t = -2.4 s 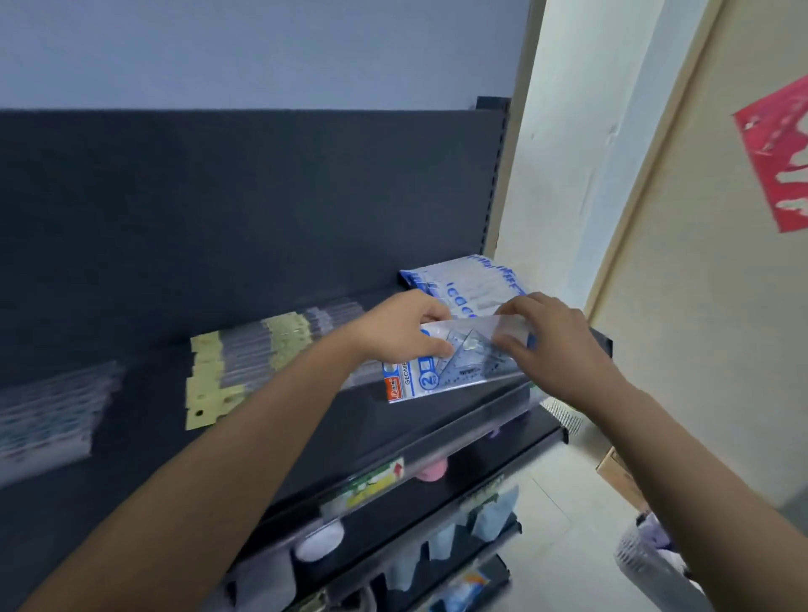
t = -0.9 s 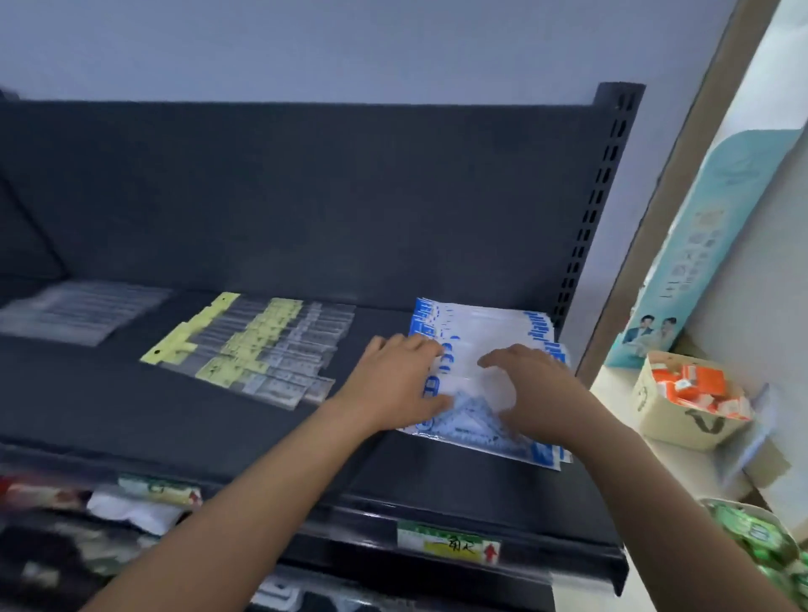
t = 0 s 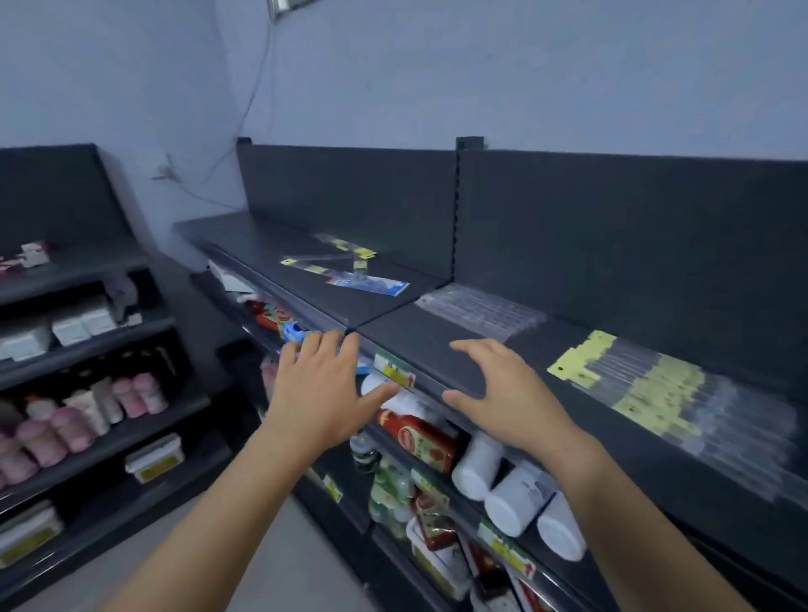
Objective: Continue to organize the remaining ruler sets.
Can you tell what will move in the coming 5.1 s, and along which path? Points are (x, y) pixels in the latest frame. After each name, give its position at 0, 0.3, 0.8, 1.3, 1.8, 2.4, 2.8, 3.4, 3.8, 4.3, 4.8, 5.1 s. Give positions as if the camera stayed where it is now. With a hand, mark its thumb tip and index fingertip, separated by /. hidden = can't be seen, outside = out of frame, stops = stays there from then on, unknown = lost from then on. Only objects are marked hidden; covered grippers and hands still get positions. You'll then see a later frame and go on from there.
ruler in yellow-label sleeve: hidden hidden hidden (318, 231) (333, 238) (325, 235) (305, 242) (341, 244) (340, 245) (317, 230) (332, 256) (373, 285)
short ruler in clear sleeve: hidden hidden hidden hidden hidden (288, 230) (288, 230) (307, 240) (315, 227) (304, 216) (336, 243) (381, 272)
left hand: (400, 383)/(359, 332) (299, 345)/(268, 316) (284, 278)/(271, 264) (305, 245)/(307, 241) (338, 242)/(346, 243) (325, 237)/(329, 238) (312, 237)/(312, 234) (322, 251)/(323, 246) (324, 231)/(326, 233) (323, 222)/(320, 228) (349, 257)/(347, 262) (390, 287)/(390, 291)
right hand: (440, 385)/(446, 333) (339, 346)/(350, 307) (309, 274)/(323, 255) (309, 257)/(323, 242) (341, 247)/(353, 241) (344, 234)/(351, 244) (328, 229)/(347, 230) (356, 238)/(367, 235) (354, 240)/(371, 227) (338, 232)/(358, 219) (345, 255)/(375, 241) (392, 290)/(401, 296)

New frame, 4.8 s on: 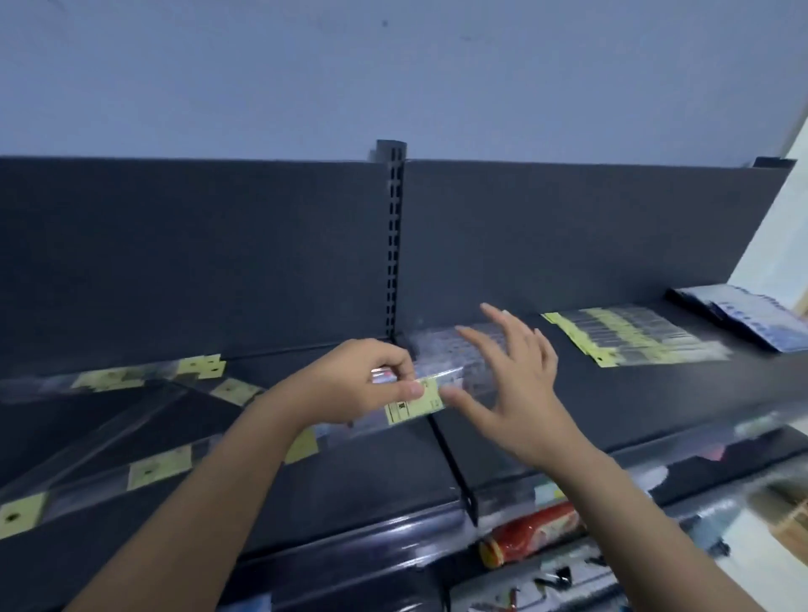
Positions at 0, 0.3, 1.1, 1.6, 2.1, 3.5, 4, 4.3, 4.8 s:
ruler in yellow-label sleeve: (398, 406) (557, 400) (583, 372) (666, 351) (670, 354) hidden hidden hidden hidden
short ruler in clear sleeve: (385, 376) (539, 374) (483, 379) (452, 388) (452, 388) hidden hidden hidden hidden
left hand: (427, 385)/(410, 396) (572, 386)/(550, 391) (525, 365)/(506, 354) (650, 351)/(641, 347) (649, 361)/(636, 351) (364, 492)/(303, 464) (145, 486)/(95, 467) (56, 456)/(16, 440) (81, 385)/(90, 362)
right hand: (442, 386)/(449, 334) (578, 388)/(589, 387) (599, 369)/(593, 358) (679, 350)/(673, 339) (675, 350)/(660, 346) (446, 410)/(427, 365) (243, 396)/(244, 376) (164, 389)/(168, 365) (137, 394)/(161, 412)

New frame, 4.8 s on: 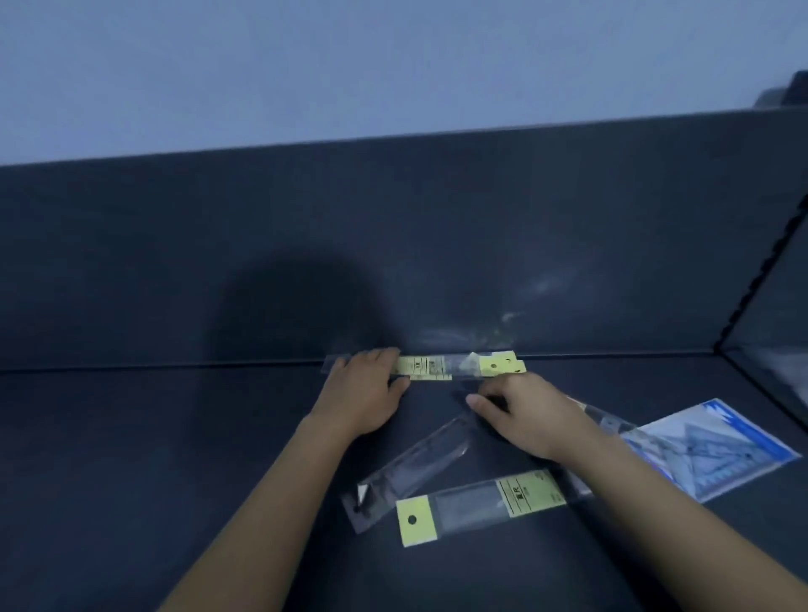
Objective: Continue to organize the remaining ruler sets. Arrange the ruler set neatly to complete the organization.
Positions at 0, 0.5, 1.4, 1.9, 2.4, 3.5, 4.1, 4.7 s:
ruler in yellow-label sleeve: (423, 366) (428, 397) (382, 357) (381, 361) (382, 366) (387, 360) (449, 385) outside
short ruler in clear sleeve: (410, 471) (410, 471) (410, 471) (410, 471) (410, 471) (407, 458) (516, 452) outside
ruler in yellow-label sleeve: hidden hidden (429, 423) (435, 412) (463, 381) stops
ruler in yellow-label sleeve: hidden hidden (424, 434) (434, 411) stops
left hand: (407, 373)/(400, 347) (413, 409)/(416, 391) (377, 366)/(374, 369) (377, 368)/(380, 364) (380, 370)/(383, 368) (384, 362)/(389, 361) (444, 378)/(458, 386) outside
right hand: (470, 394)/(484, 415) (461, 397)/(455, 359) (438, 436)/(442, 411) (429, 454)/(425, 436) (433, 444)/(419, 417) (425, 447)/(416, 435) (547, 461)/(559, 453) outside

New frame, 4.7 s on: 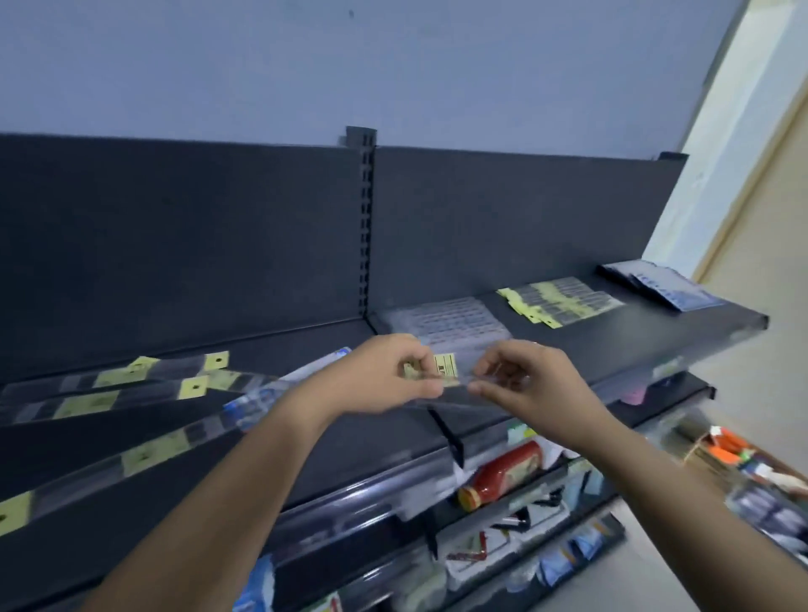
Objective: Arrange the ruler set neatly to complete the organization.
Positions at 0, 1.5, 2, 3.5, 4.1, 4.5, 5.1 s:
ruler in yellow-label sleeve: (429, 367) (563, 278) (575, 302) stops
short ruler in clear sleeve: (454, 397) (637, 324) (639, 319) (555, 327) (472, 348) (474, 349) (468, 351)
left hand: (447, 391)/(435, 388) (587, 282)/(583, 280) (607, 297)/(608, 299) (546, 328)/(539, 323) (477, 353)/(457, 343) (471, 349)/(451, 329) (474, 348)/(448, 321)
right hand: (467, 388)/(479, 381) (656, 311)/(667, 311) (654, 307)/(659, 307) (572, 316)/(574, 317) (489, 339)/(488, 339) (492, 326)/(488, 314) (491, 327)/(486, 323)

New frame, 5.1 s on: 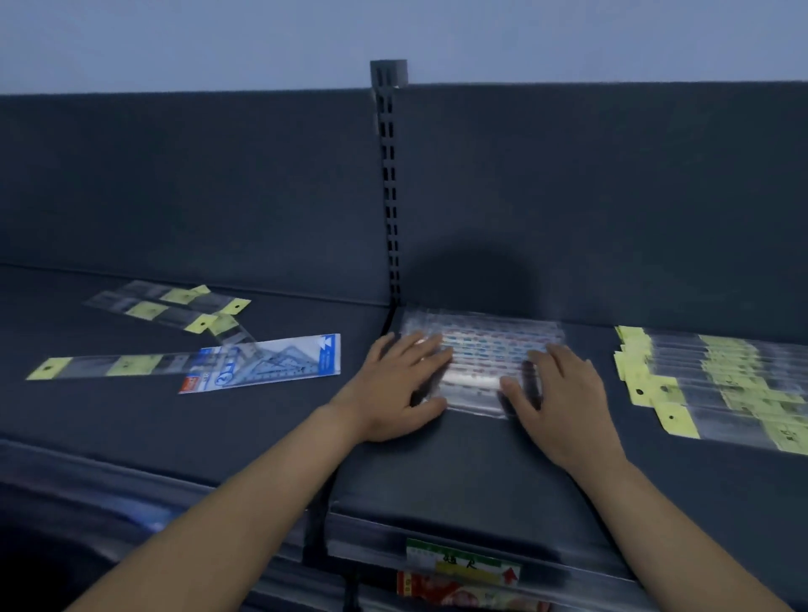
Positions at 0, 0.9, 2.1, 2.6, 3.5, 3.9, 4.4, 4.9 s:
long ruler in yellow-label sleeve: (131, 366) (124, 366) (120, 333) (158, 329) (514, 456) (675, 430) (786, 443) (778, 434)
ruler in yellow-label sleeve: (223, 326) (223, 326) (224, 309) (204, 320) outside outside outside outside
left hand: (448, 397)/(454, 344) (66, 381)/(93, 346) (91, 340)/(88, 323) (137, 320)/(138, 322) (455, 433)/(465, 445) (618, 417)/(634, 421) (753, 431)/(764, 428) (740, 431)/(750, 417)
right hand: (507, 377)/(530, 366) (136, 388)/(151, 384) (248, 322)/(240, 321) (226, 329)/(226, 322) outside outside outside outside

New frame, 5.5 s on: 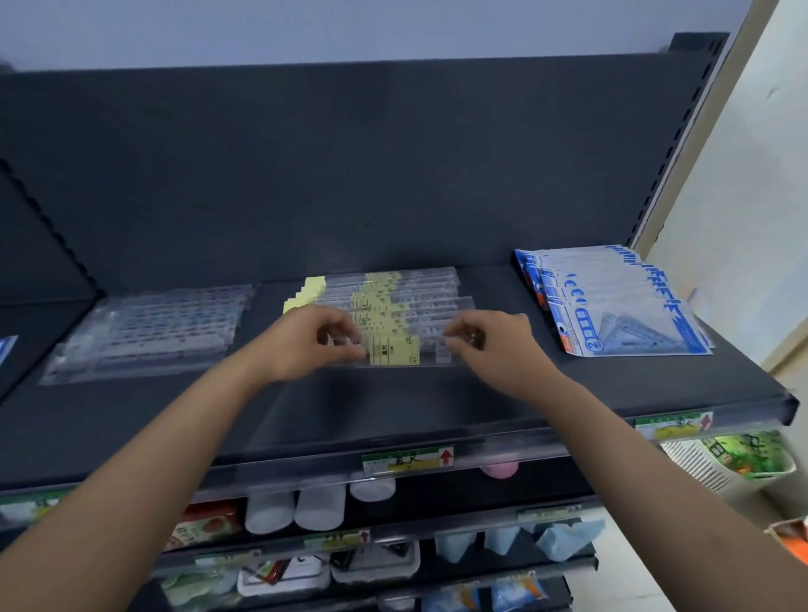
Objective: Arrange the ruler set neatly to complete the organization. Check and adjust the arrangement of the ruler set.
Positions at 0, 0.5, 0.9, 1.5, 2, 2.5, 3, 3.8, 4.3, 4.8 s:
ruler in yellow-label sleeve: (395, 351) (373, 339) (371, 343) (336, 357) hidden hidden hidden hidden hidden hidden
left hand: (366, 350)/(359, 345) (327, 349)/(325, 328) (328, 347)/(319, 330) outside outside outside outside outside outside outside
right hand: (447, 337)/(444, 337) (434, 328)/(426, 324) (423, 327)/(416, 318) (73, 405)/(86, 357) outside outside outside outside outside outside

